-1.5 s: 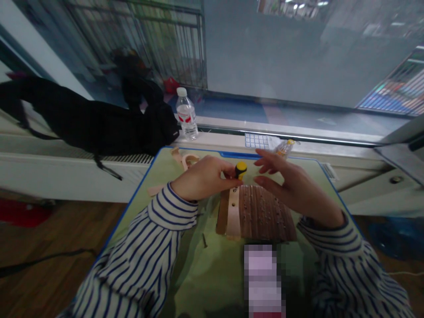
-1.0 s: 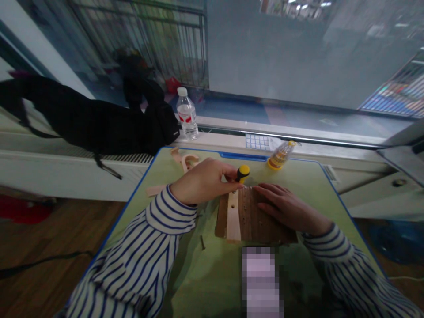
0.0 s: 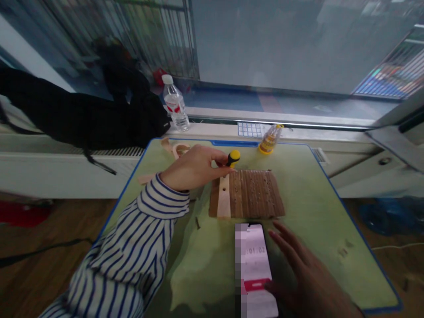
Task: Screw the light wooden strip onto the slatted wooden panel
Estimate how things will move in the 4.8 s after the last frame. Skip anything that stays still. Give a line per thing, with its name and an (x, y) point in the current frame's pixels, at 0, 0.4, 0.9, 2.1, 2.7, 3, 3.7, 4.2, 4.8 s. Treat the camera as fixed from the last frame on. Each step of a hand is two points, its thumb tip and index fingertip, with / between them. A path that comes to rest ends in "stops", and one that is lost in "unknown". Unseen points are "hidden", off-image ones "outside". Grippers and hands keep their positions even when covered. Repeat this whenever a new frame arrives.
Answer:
yellow and black screwdriver: (233, 159) (233, 158) (232, 156) (228, 153) stops
smartphone with lit screen: (255, 268) (254, 269) (247, 264) (244, 253) stops
left hand: (234, 170)/(228, 170) (233, 168)/(229, 170) (233, 168)/(230, 168) (231, 166)/(227, 167) (228, 166)/(225, 167) (225, 166)/(222, 168) (228, 166)/(224, 166) (226, 165)/(223, 167) (230, 164)/(224, 164)
right hand: (270, 279)/(270, 234) (258, 315)/(260, 267) (246, 315)/(249, 263) (232, 152)/(225, 146) (231, 153)/(223, 146) (226, 154)/(220, 147) (226, 157)/(224, 148) stops

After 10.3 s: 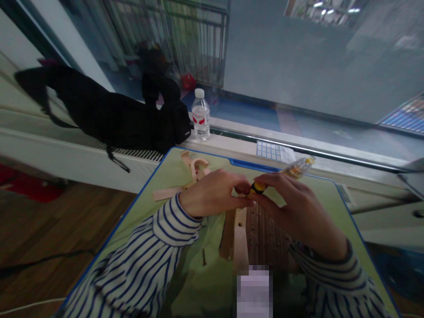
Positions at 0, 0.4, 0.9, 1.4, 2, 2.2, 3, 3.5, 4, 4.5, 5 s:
right hand: (257, 197)/(253, 186) (257, 199)/(249, 183) (256, 198)/(252, 186) (255, 201)/(245, 186) (254, 201)/(251, 191) (255, 202)/(252, 190) (257, 203)/(253, 194) (261, 206)/(246, 189) (257, 202)/(251, 192) (258, 204)/(246, 188) (255, 201)/(248, 190)

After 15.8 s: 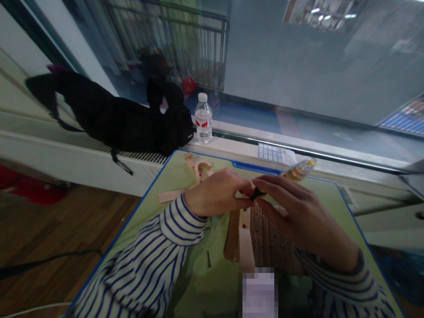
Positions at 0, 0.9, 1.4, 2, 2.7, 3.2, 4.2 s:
right hand: (260, 205)/(251, 186) (260, 206)/(250, 188) (258, 203)/(253, 193) (258, 205)/(251, 192) (258, 205)/(250, 188) (256, 205)/(253, 195) (254, 204)/(255, 194)

